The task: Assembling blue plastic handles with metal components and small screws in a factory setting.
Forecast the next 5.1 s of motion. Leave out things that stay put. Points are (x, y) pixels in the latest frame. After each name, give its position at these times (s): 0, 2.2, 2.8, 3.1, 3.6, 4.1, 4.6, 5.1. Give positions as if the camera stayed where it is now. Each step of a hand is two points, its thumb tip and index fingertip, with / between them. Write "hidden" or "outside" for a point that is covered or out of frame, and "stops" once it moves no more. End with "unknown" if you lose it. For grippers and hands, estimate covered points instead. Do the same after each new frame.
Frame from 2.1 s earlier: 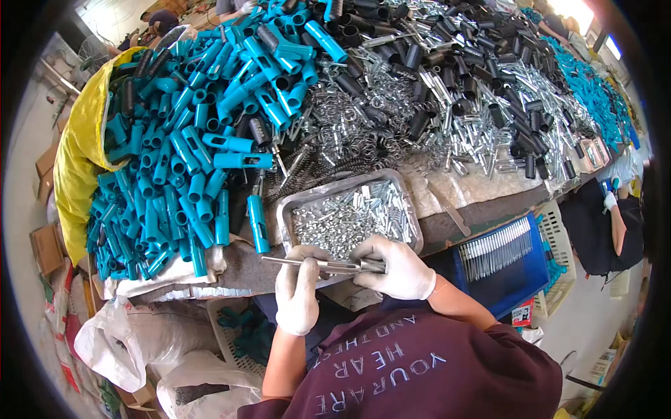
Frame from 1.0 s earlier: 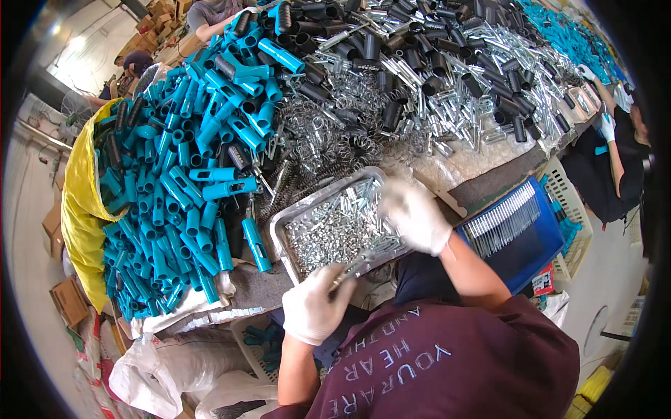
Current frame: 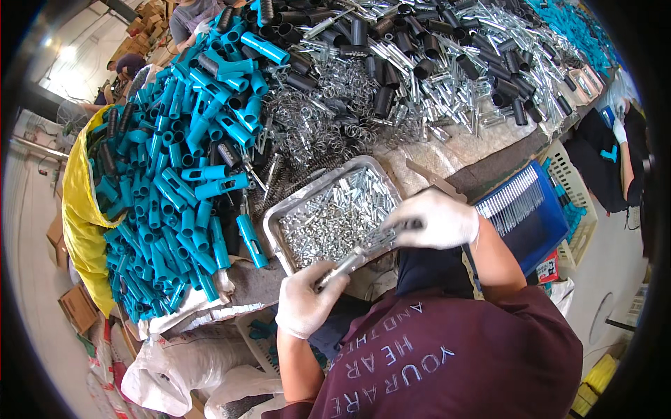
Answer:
steel barrel tube: (340, 270) (313, 264) (322, 274) (326, 266) (315, 269) (262, 293) (272, 294) (323, 281)
steel firing pin rod: (398, 227) (360, 226) (359, 222) (351, 225) (327, 242) hidden hidden hidden
blue slotted plastic sleeve: (252, 241) (252, 241) (252, 241) (252, 241) (252, 241) (252, 241) (283, 225) (371, 222)
left hand: (343, 279)/(333, 269) (321, 274)/(309, 272) (326, 286)/(315, 277) (330, 281)/(317, 274) (314, 285)/(311, 275) (266, 306)/(271, 308) (273, 307)/(280, 314) (317, 295)/(315, 286)
right hand: (402, 237)/(389, 224) (361, 217)/(358, 219) (367, 202)/(359, 204) (348, 225)/(340, 221) (331, 232)/(315, 232) (273, 251)/(266, 234) (289, 235)/(286, 214) (375, 200)/(373, 194)

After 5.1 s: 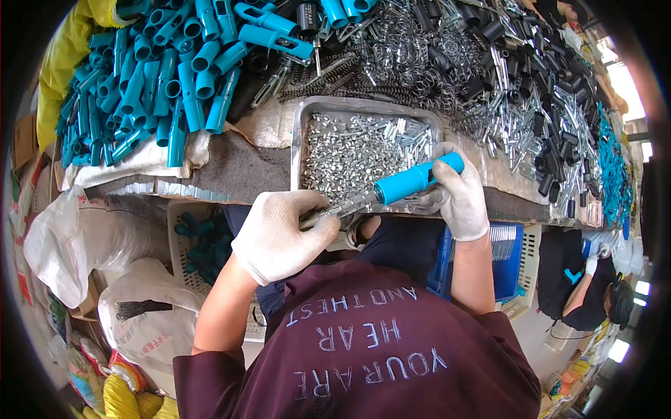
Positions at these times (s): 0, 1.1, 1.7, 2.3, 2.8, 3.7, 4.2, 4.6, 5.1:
blue slotted plastic sleeve: (418, 178) (379, 203) (350, 175) (344, 169) (346, 171) (348, 167) (356, 171) (355, 170) (360, 178)
small steel pin: hidden hidden hidden hidden (406, 133) (363, 168) (366, 172) (367, 176) hidden
small steel pin: hidden hidden hidden hidden hidden hidden hidden (384, 163) (372, 181)
left hand: (330, 221)/(322, 210) (349, 197)/(350, 194) (350, 196)/(343, 179) (343, 189)/(337, 179) (344, 189)/(337, 180) (351, 186)/(339, 184) (357, 187)/(343, 179) (358, 188)/(347, 183) (361, 195)/(347, 181)
right hand: (438, 161)/(433, 155) (398, 189)/(384, 191) (412, 148)/(407, 139) (400, 148)/(398, 138) (405, 140)/(406, 130) (374, 167)/(376, 163) (370, 176)/(372, 173) (390, 167)/(391, 156) (378, 178)/(386, 174)

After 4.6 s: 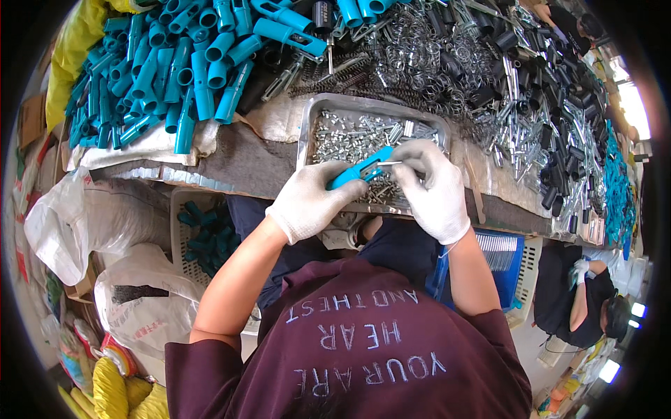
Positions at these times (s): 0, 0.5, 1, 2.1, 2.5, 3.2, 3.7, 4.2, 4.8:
steel barrel tube: hidden hidden hidden hidden (416, 215) (406, 235) (397, 237) (400, 240) (418, 237)
blue slotted plastic sleeve: (361, 169) (364, 176) (369, 171) (421, 161) (443, 163) (402, 172) (401, 173) (408, 173) (427, 172)
small steel pin: (389, 163) (376, 180) hidden hidden hidden hidden hidden hidden hidden
left hand: (362, 187)/(352, 181) (365, 194)/(352, 178) (370, 192)/(355, 180) (410, 191)/(396, 171) (375, 166)/(374, 159) (407, 180)/(392, 169) (405, 176)/(391, 167) (412, 171)/(396, 171) (373, 157)/(375, 152)
right hand: (395, 167)/(397, 157) (382, 178)/(391, 174) (381, 185)/(385, 182) (432, 165)/(406, 147) (457, 167)/(433, 153) (414, 182)/(397, 154) (413, 181)/(394, 155) (422, 181)/(400, 153) (442, 171)/(418, 171)

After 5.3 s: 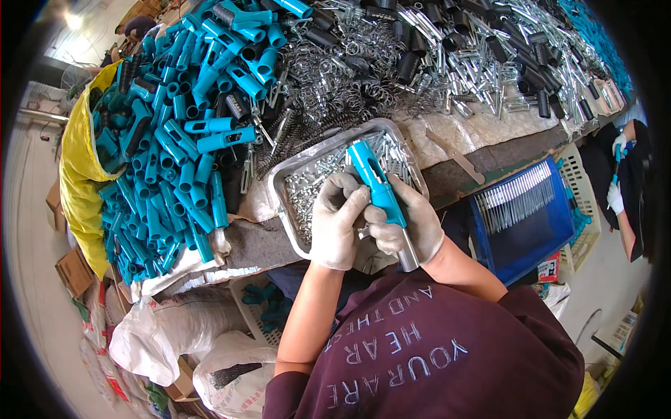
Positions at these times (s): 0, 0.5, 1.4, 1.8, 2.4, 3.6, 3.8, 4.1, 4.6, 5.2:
steel barrel tube: (406, 251) (422, 231) (445, 199) (443, 200) (444, 199) (448, 209) (448, 209) hidden hidden hidden
blue slotted plastic sleeve: (376, 184) (430, 150) (438, 146) (442, 162) (462, 155) (452, 156) (447, 157) (429, 157) (398, 195) (386, 246)
black plastic collar: hidden hidden (422, 69) (449, 122) (470, 137) (450, 141) (445, 143) (426, 144) (389, 190) (375, 233)
blue and black pistol-grip handle: hidden hidden hidden hidden hidden (132, 129) (132, 131) (206, 75) (293, 153) (324, 146)
left hand: (364, 191)/(361, 189) (428, 200)/(426, 222) (434, 72)/(420, 54) (463, 114)/(448, 112) (456, 98)/(449, 92) (214, 74)/(194, 70) (148, 134)/(130, 122) (219, 92)/(202, 80) (296, 163)/(287, 154) (231, 172)/(281, 182)
right hand: (391, 176)/(369, 194) (446, 146)/(419, 148) (445, 142)/(426, 147) (451, 143)/(433, 156) (481, 144)/(445, 160) (461, 143)/(433, 155) (456, 144)/(429, 151) (434, 149)/(423, 164) (389, 212)/(393, 183) (381, 235)/(354, 254)

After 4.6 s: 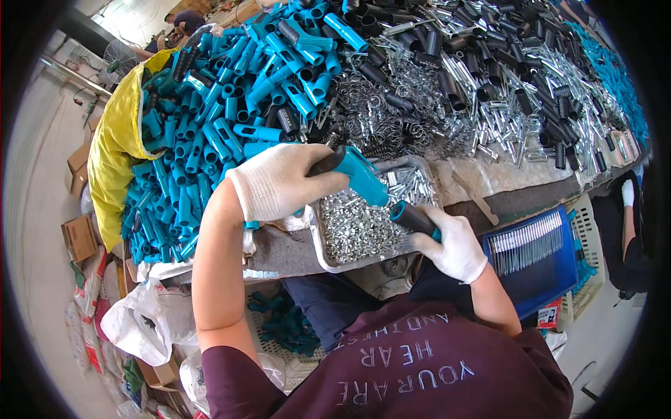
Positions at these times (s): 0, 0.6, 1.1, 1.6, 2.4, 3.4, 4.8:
steel barrel tube: hidden hidden hidden hidden hidden (453, 229) (432, 230)
blue slotted plastic sleeve: (421, 224) (407, 265) (401, 289) (429, 253) (422, 226) (496, 212) (487, 227)
black plastic collar: (414, 219) (399, 252) (385, 283) (420, 237) (419, 216) (513, 206) (509, 225)
blue and black pistol-grip handle: (348, 170) (377, 168) (333, 241) (381, 184) (414, 140) (557, 199) (542, 238)
left hand: (343, 181)/(333, 172) (294, 174)/(331, 193) (321, 155)/(355, 142) (342, 139)/(365, 139) (418, 135)/(391, 102) (452, 128)/(443, 129) (401, 232)/(398, 229)
right hand: (412, 237)/(418, 213) (404, 254)/(377, 269) (395, 280)/(378, 285) (417, 253)/(403, 263) (416, 238)/(415, 220) (486, 217)/(456, 210) (443, 233)/(436, 217)

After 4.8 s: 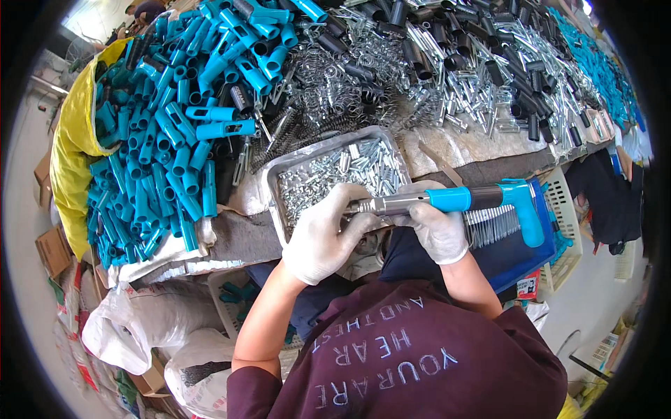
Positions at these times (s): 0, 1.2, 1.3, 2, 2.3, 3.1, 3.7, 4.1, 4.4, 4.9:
steel barrel tube: (402, 204) (406, 208) (405, 206) (392, 213) (393, 216) (400, 210) (396, 205) (397, 206) (389, 213) (422, 156)
blue slotted plastic sleeve: (461, 199) (459, 196) (459, 196) (455, 201) (456, 210) (462, 203) (452, 199) (451, 202) (452, 209) (466, 177)
blue and black pistol-grip handle: (524, 209) (515, 201) (517, 202) (526, 207) (530, 218) (523, 210) (509, 209) (506, 212) (518, 218) (516, 219)
threaded steel nozzle: (362, 206) (362, 217) (362, 215) (350, 220) (358, 222) (356, 215) (355, 212) (354, 211) (357, 218) (280, 139)
left hand: (368, 208)/(365, 204) (372, 231)/(368, 208) (372, 226)/(368, 198) (351, 217)/(354, 220) (348, 221)/(351, 230) (360, 229)/(354, 220) (360, 223)/(363, 194) (360, 224)/(363, 182) (351, 208)/(349, 223) (288, 138)/(276, 140)
right hand: (414, 207)/(405, 190) (422, 207)/(407, 190) (422, 206)/(408, 189) (401, 221)/(391, 201) (398, 223)/(391, 199) (407, 221)/(397, 197) (406, 203)/(393, 187) (408, 203)/(392, 190) (396, 217)/(387, 199) (423, 161)/(420, 154)

